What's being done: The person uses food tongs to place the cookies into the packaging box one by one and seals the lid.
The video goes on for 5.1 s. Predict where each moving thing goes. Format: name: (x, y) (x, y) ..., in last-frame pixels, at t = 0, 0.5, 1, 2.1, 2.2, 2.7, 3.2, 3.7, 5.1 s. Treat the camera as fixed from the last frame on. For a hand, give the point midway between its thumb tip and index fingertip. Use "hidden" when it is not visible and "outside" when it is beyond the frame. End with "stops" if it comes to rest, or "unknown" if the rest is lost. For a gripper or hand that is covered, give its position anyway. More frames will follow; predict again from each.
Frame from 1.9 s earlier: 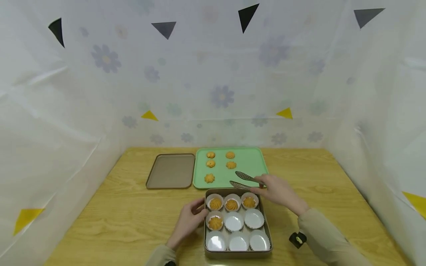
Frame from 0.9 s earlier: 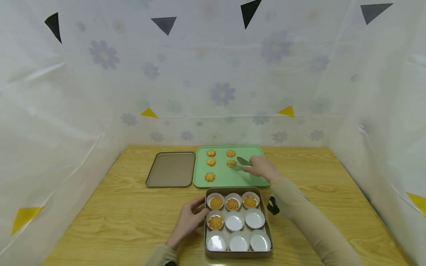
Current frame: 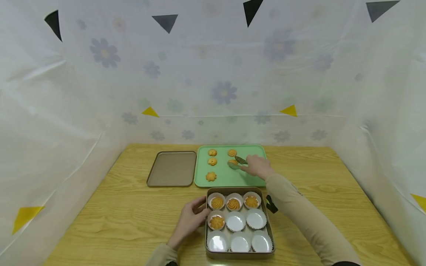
metal food tongs: (246, 165) (247, 165) (248, 165) (248, 166) (248, 167) (250, 168) (251, 169) (250, 172) (253, 181)
flower-shaped golden cookie: (233, 163) (233, 163) (235, 164) (235, 164) (234, 165) (235, 165) (233, 166) (231, 168) (232, 176)
right hand: (247, 170) (249, 170) (250, 171) (251, 172) (251, 172) (253, 174) (253, 176) (249, 177) (257, 188)

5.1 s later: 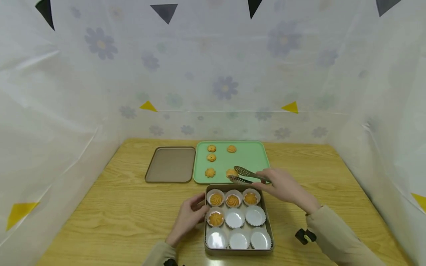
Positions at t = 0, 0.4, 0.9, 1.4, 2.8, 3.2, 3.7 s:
metal food tongs: (253, 179) (258, 196) (256, 212) (256, 213) (260, 165) (257, 157) (256, 156)
flower-shaped golden cookie: (232, 174) (235, 194) (233, 212) (234, 215) (233, 221) stops
right hand: (257, 186) (261, 198) (258, 212) (259, 218) (260, 167) (259, 164) (257, 163)

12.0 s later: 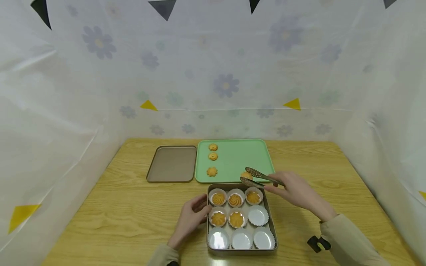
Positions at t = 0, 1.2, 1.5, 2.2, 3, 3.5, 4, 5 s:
metal food tongs: (266, 181) (276, 200) (275, 201) (275, 201) (277, 204) (276, 207) (273, 209) (239, 169)
round swirl cookie: (247, 177) (255, 197) (254, 198) (254, 199) (258, 204) (259, 211) (257, 214) (256, 218)
right hand: (267, 188) (279, 202) (277, 203) (276, 203) (278, 206) (279, 213) (276, 215) (241, 176)

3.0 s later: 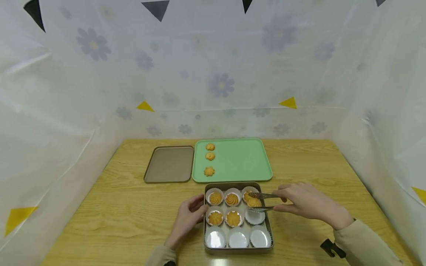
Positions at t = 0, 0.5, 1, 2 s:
metal food tongs: (273, 202) (272, 205) (269, 207) (235, 168)
round swirl cookie: (254, 203) (256, 210) (253, 212) (252, 216)
right hand: (274, 205) (275, 211) (273, 214) (237, 175)

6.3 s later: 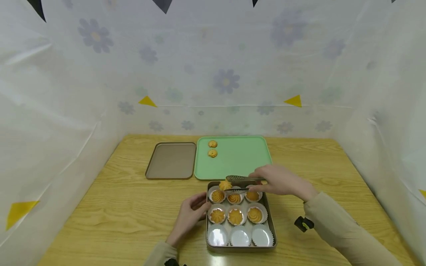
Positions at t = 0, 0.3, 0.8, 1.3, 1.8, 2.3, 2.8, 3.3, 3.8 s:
metal food tongs: (250, 184) (252, 203) (246, 218) (243, 224) stops
star-shaped golden cookie: (226, 185) (226, 206) (222, 225) (219, 232) stops
right hand: (250, 188) (252, 204) (248, 222) (245, 227) (246, 230) (245, 230) (247, 230) (248, 230) (245, 227)

